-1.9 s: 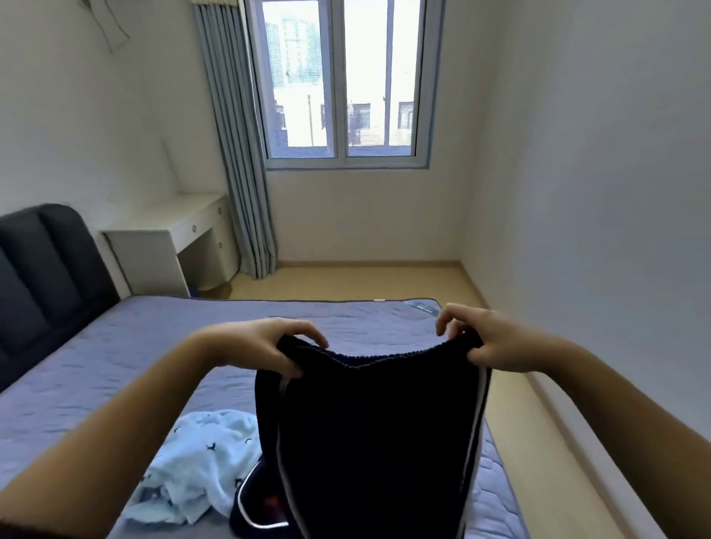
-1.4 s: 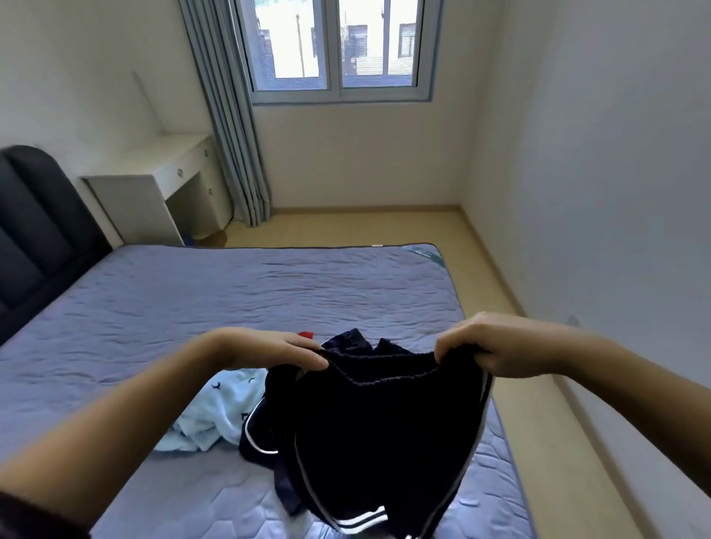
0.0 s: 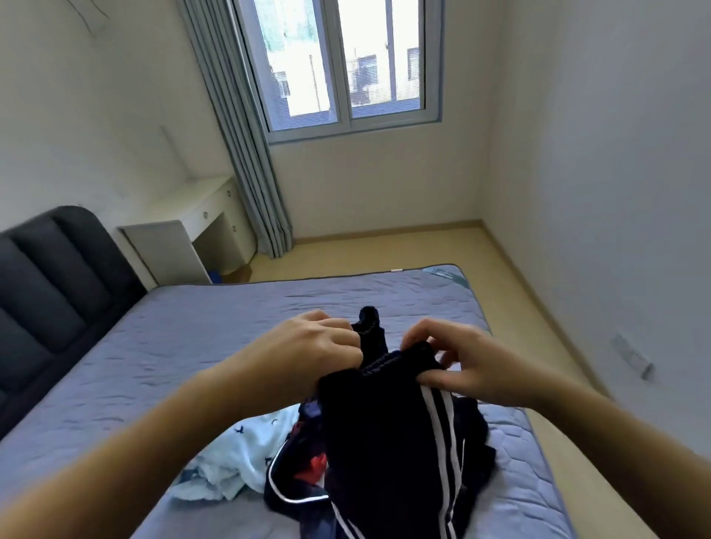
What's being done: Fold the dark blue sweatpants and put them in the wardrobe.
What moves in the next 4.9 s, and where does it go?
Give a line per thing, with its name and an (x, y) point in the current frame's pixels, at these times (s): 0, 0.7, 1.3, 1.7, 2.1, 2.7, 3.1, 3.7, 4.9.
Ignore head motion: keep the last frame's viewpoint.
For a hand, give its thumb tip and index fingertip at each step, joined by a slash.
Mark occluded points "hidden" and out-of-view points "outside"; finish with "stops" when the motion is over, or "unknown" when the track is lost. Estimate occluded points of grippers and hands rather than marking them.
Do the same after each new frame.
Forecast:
dark blue sweatpants with white stripes: (389, 445) (321, 450) (333, 376) (326, 234) (313, 219) (313, 207) (338, 166) (351, 278) (392, 476)
left hand: (341, 358)/(345, 376) (270, 354)/(275, 376) (266, 290)/(264, 267) outside outside (231, 29)/(257, 84) (292, 4)/(288, 3) (332, 264)/(321, 250) (376, 504)/(378, 493)
right hand: (414, 375)/(401, 355) (347, 396)/(347, 380) (357, 276)/(379, 276) outside outside/(341, 18) (331, 32)/(340, 70) outside (391, 262)/(396, 253) (425, 495)/(419, 487)

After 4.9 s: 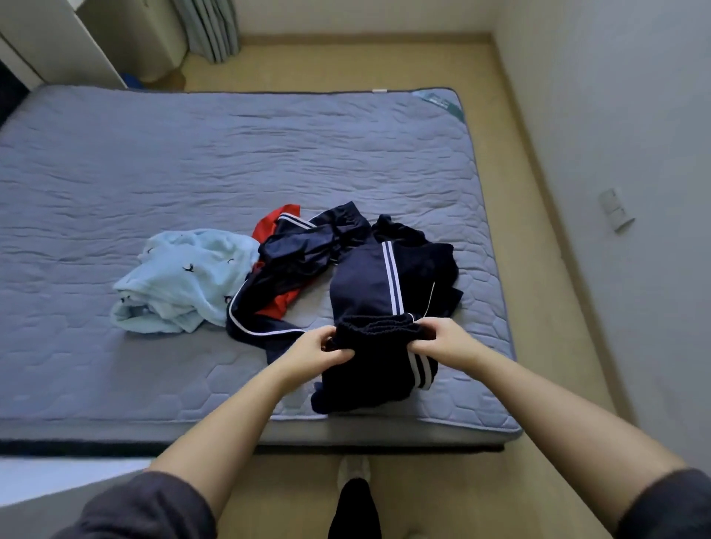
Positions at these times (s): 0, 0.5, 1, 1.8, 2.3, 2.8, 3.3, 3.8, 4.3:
dark blue sweatpants with white stripes: (372, 328) (366, 304) (364, 321) (381, 353) (384, 333) (368, 297) (369, 306) (383, 344) outside
left hand: (352, 355)/(354, 343) (346, 244)/(328, 238) (338, 358)/(323, 355) (353, 407)/(349, 403) (341, 366)/(333, 349) (329, 276)/(329, 278) (351, 297)/(344, 311) (355, 351)/(343, 341) outside
right hand: (409, 347)/(402, 339) (381, 243)/(397, 238) (396, 345)/(402, 339) (426, 391)/(428, 391) (434, 357)/(428, 350) (394, 263)/(399, 272) (385, 283)/(386, 286) (415, 323)/(412, 297) outside

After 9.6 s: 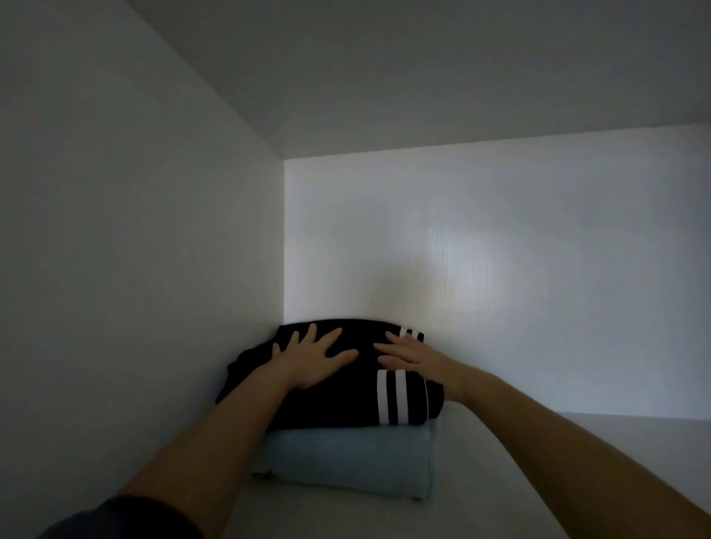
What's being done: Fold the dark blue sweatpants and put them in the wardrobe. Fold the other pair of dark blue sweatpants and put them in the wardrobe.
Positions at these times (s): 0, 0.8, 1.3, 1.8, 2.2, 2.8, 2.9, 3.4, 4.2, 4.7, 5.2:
dark blue sweatpants with white stripes: (339, 378) (341, 380) (315, 398) hidden hidden hidden hidden hidden hidden hidden hidden
left hand: (355, 348)/(339, 322) (342, 347)/(322, 323) (635, 372)/(573, 320) unknown
right hand: (390, 324)/(387, 335) (383, 374)/(381, 354) outside unknown

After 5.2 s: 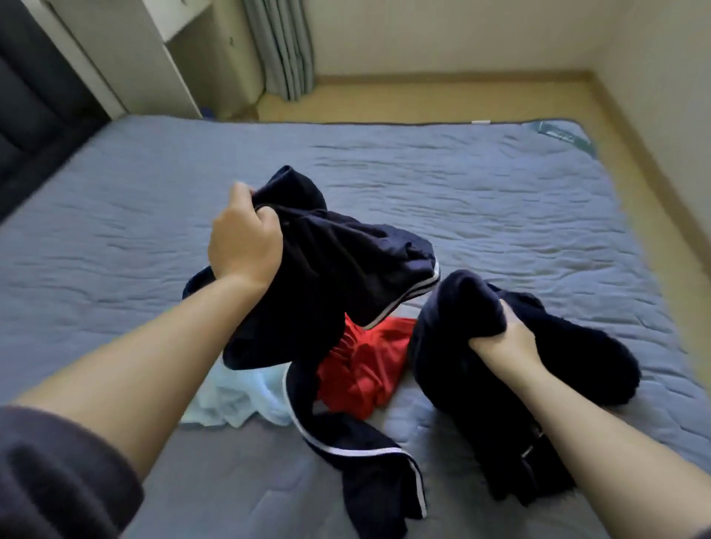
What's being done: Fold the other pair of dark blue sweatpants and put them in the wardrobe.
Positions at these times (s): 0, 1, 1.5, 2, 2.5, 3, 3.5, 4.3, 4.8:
dark navy fleece garment: (517, 367) outside stops

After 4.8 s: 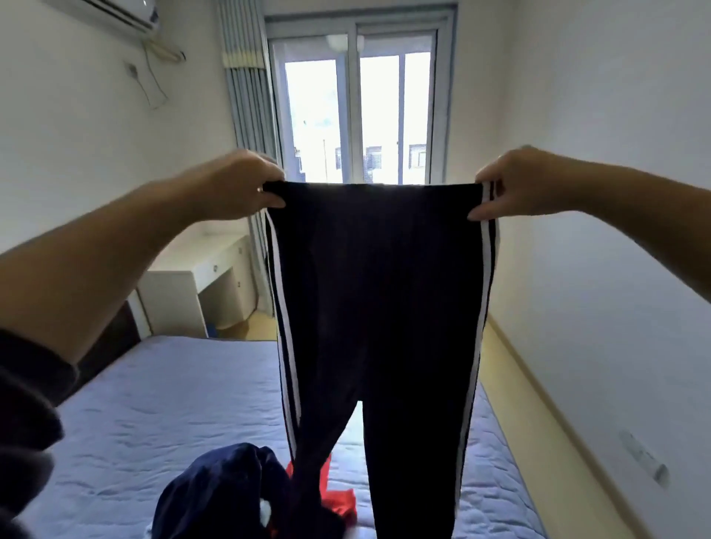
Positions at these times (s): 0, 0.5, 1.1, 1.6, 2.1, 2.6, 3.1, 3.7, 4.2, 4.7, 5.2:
satiny dark blue sweatpants with white stripes: (378, 345) (375, 333) (391, 339) (408, 348) (394, 351) (391, 340) (393, 391) (400, 472) (388, 512) (387, 510) (406, 516)
left hand: (279, 205)/(273, 203) (287, 195)/(273, 186) (308, 235)/(314, 228) (336, 233)/(333, 242) (309, 279)/(318, 282) (316, 234)/(317, 236) (377, 285)/(369, 296) (391, 404)/(394, 404) (375, 417)/(394, 411) (351, 445)/(339, 399) (361, 442)/(380, 418)
right hand: (470, 219)/(494, 213) (477, 210)/(489, 201) (482, 225)/(508, 212) (505, 259)/(488, 252) (463, 251)/(466, 252) (472, 211)/(459, 214) (395, 294)/(406, 302) (399, 397)/(406, 405) (385, 445)/(393, 423) (424, 450)/(433, 443) (445, 447)/(448, 442)

